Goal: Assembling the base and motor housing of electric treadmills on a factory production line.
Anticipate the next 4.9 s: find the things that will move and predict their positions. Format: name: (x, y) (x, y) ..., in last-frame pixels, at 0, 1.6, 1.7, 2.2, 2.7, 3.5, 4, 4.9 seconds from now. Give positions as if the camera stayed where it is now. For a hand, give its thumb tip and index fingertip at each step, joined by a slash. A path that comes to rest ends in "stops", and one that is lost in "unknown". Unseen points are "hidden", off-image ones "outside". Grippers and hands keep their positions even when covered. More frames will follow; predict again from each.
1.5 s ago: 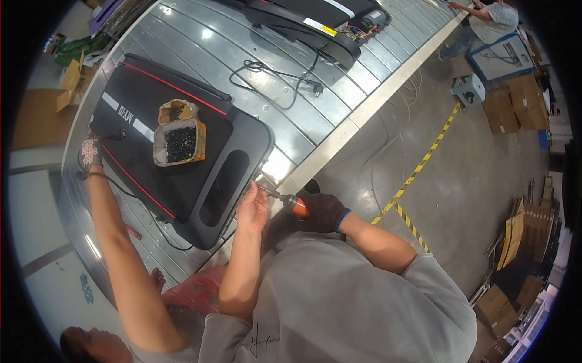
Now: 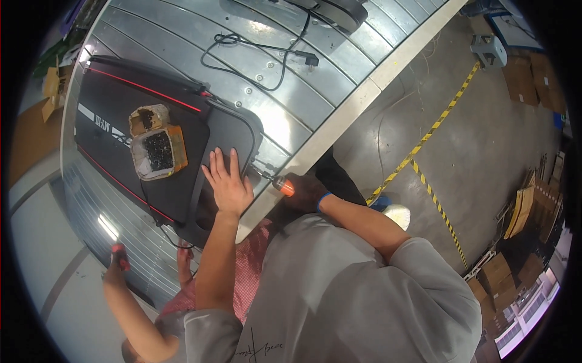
orange electric screwdriver: (284, 186) (251, 12) (258, 30) (262, 24) (262, 13) (220, 39) (219, 42) (256, 13)
left hand: (247, 177)/(233, 150) (201, 131)/(202, 128) (212, 118)/(216, 115) (217, 99)/(222, 97) (240, 88)/(243, 84) (221, 111)/(218, 105) (187, 111)/(183, 117) (182, 157)/(170, 167)
right hand: (285, 197)/(288, 185) (266, 50)/(259, 37) (284, 76)/(270, 70) (301, 70)/(281, 68) (303, 51)/(291, 54) (250, 58)/(240, 64) (247, 61)/(242, 65) (271, 44)/(258, 45)

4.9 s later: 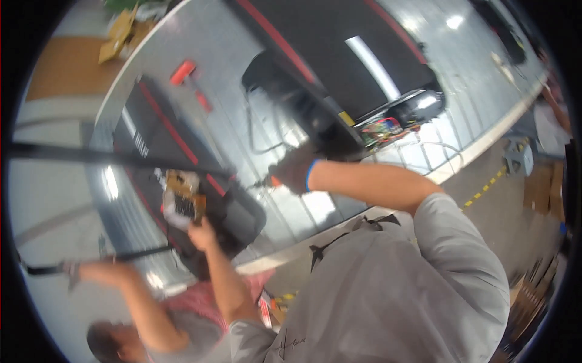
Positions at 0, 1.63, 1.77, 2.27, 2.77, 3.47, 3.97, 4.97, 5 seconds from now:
orange electric screwdriver: (275, 181) (511, 87) stops
two-part cardboard box of screws: (184, 201) (465, 14) stops
black treadmill base with red stripes: (341, 50) (347, 12) (326, 24) (345, 10) (419, 0) (451, 7) stops
left hand: (203, 218)/(192, 220) (375, 109)/(355, 108) (358, 163)/(351, 164) (367, 137)/(370, 129) (463, 148)/(458, 146) (484, 148)/(477, 145) (502, 101)/(499, 94) (496, 94)/(495, 93) (496, 94)/(495, 93)
right hand: (288, 180)/(279, 175) (428, 51)/(424, 47) (380, 31)/(378, 31) (386, 23)/(381, 32) (442, 19)/(436, 21) (503, 86)/(501, 84) (502, 93)/(500, 89) stops

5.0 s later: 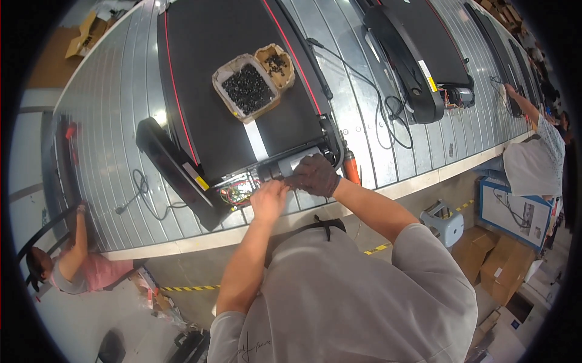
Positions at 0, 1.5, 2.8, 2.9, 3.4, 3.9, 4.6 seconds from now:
black plastic motor cover: (178, 174) (197, 147) (265, 199) (273, 214) (286, 207) (280, 207) (273, 188)
left hand: (287, 188)/(281, 187) (176, 221)/(188, 203) (168, 225)/(175, 210) (185, 235)/(186, 217) (212, 238)/(195, 218) (206, 228)/(192, 214) (206, 179)/(192, 190)
right hand: (294, 188)/(290, 182) (248, 203)/(238, 180) (354, 163)/(342, 155) (367, 178)/(355, 184) (381, 167)/(364, 169) (382, 165)/(364, 167) (325, 139)/(342, 134)

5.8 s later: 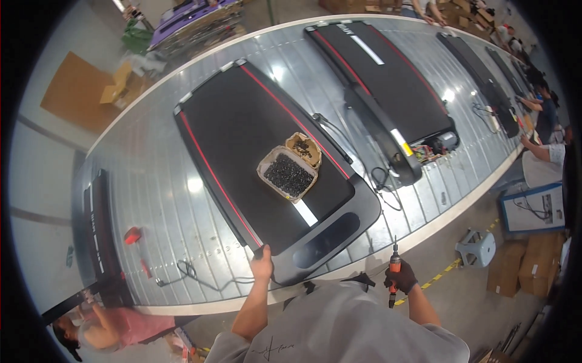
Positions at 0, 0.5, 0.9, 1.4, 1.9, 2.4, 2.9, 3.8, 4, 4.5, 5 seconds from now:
orange electric screwdriver: (395, 266) (403, 248) (405, 248) (392, 253) (283, 294) (266, 305) (267, 274) hidden hidden (267, 278) (301, 291)
black plastic motor cover: (327, 240) (357, 226) stops
left hand: (268, 245)/(265, 251) (308, 175)/(302, 174) (300, 172)/(297, 170) (306, 192)/(301, 190) (246, 263)/(251, 266) (238, 273)/(242, 274) (287, 246)/(291, 246) (333, 270)/(340, 260) (334, 265)/(340, 245) (318, 202)/(320, 195) (305, 170)/(304, 166)
right hand: (388, 274)/(391, 268) (407, 264)/(397, 255) (407, 266)/(400, 255) (385, 270)/(382, 261) (281, 311)/(288, 294) (261, 316)/(266, 302) (255, 272)/(263, 270) (250, 277)/(255, 274) (248, 281)/(253, 278) (252, 278)/(257, 278) (283, 292)/(298, 287)

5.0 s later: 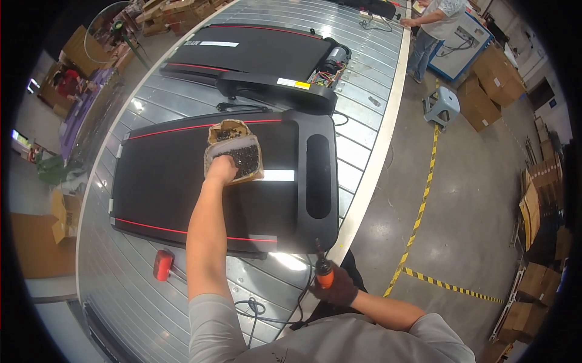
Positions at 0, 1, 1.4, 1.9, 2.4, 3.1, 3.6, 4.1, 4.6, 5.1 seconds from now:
orange electric screwdriver: (325, 273) (392, 242) (392, 231) (358, 228) (360, 230) (388, 199) (394, 199) (388, 190) (389, 180) (383, 186)
black treadmill base with red stripes: (205, 181) (205, 181) (205, 181) (205, 181) (205, 181) (206, 185) (206, 193) stops
black plastic motor cover: (317, 177) (317, 177) (317, 177) (317, 177) (317, 177) (300, 180) (306, 205) stops
left hand: (236, 170)/(233, 167) (341, 230)/(344, 229) (344, 226)/(347, 224) (316, 231)/(318, 226) (323, 210)/(308, 193) (326, 205)/(320, 198) (297, 183)/(296, 186) (232, 192)/(228, 193) (225, 192)/(222, 194) (329, 183)/(334, 182)
right hand: (309, 289)/(318, 272) (398, 260)/(390, 241) (402, 244)/(390, 235) (370, 238)/(363, 231) (371, 238)/(363, 231) (389, 210)/(389, 199) (391, 210)/(394, 201) (385, 202)/(390, 192) (387, 193)/(391, 183) (392, 199)/(384, 184)

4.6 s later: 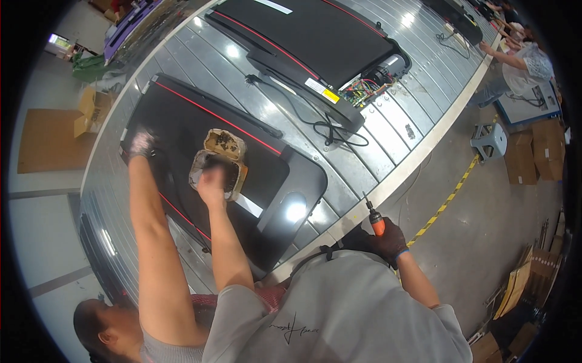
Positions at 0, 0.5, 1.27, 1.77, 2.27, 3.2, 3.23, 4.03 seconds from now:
orange electric screwdriver: (377, 224) (358, 238) (349, 239) (332, 231) (333, 228) (353, 215) (354, 213) (357, 182)
black treadmill base with red stripes: (207, 163) (207, 163) (207, 163) (207, 163) (207, 163) (212, 176) (210, 182) (210, 161)
black plastic motor cover: (286, 218) (286, 218) (286, 218) (286, 218) (286, 218) (275, 197) (268, 198) (281, 221)
left hand: (222, 170)/(219, 171) (308, 212)/(314, 212) (313, 221)/(315, 217) (301, 210)/(301, 207) (304, 216)/(299, 196) (312, 174)/(309, 159) (315, 173)/(311, 162) (323, 190)/(319, 189)
right hand: (366, 237)/(379, 226) (357, 256)/(361, 236) (353, 254)/(350, 241) (335, 245)/(336, 230) (337, 241)/(337, 229) (342, 226)/(342, 209) (349, 224)/(350, 209) (357, 195)/(359, 185)

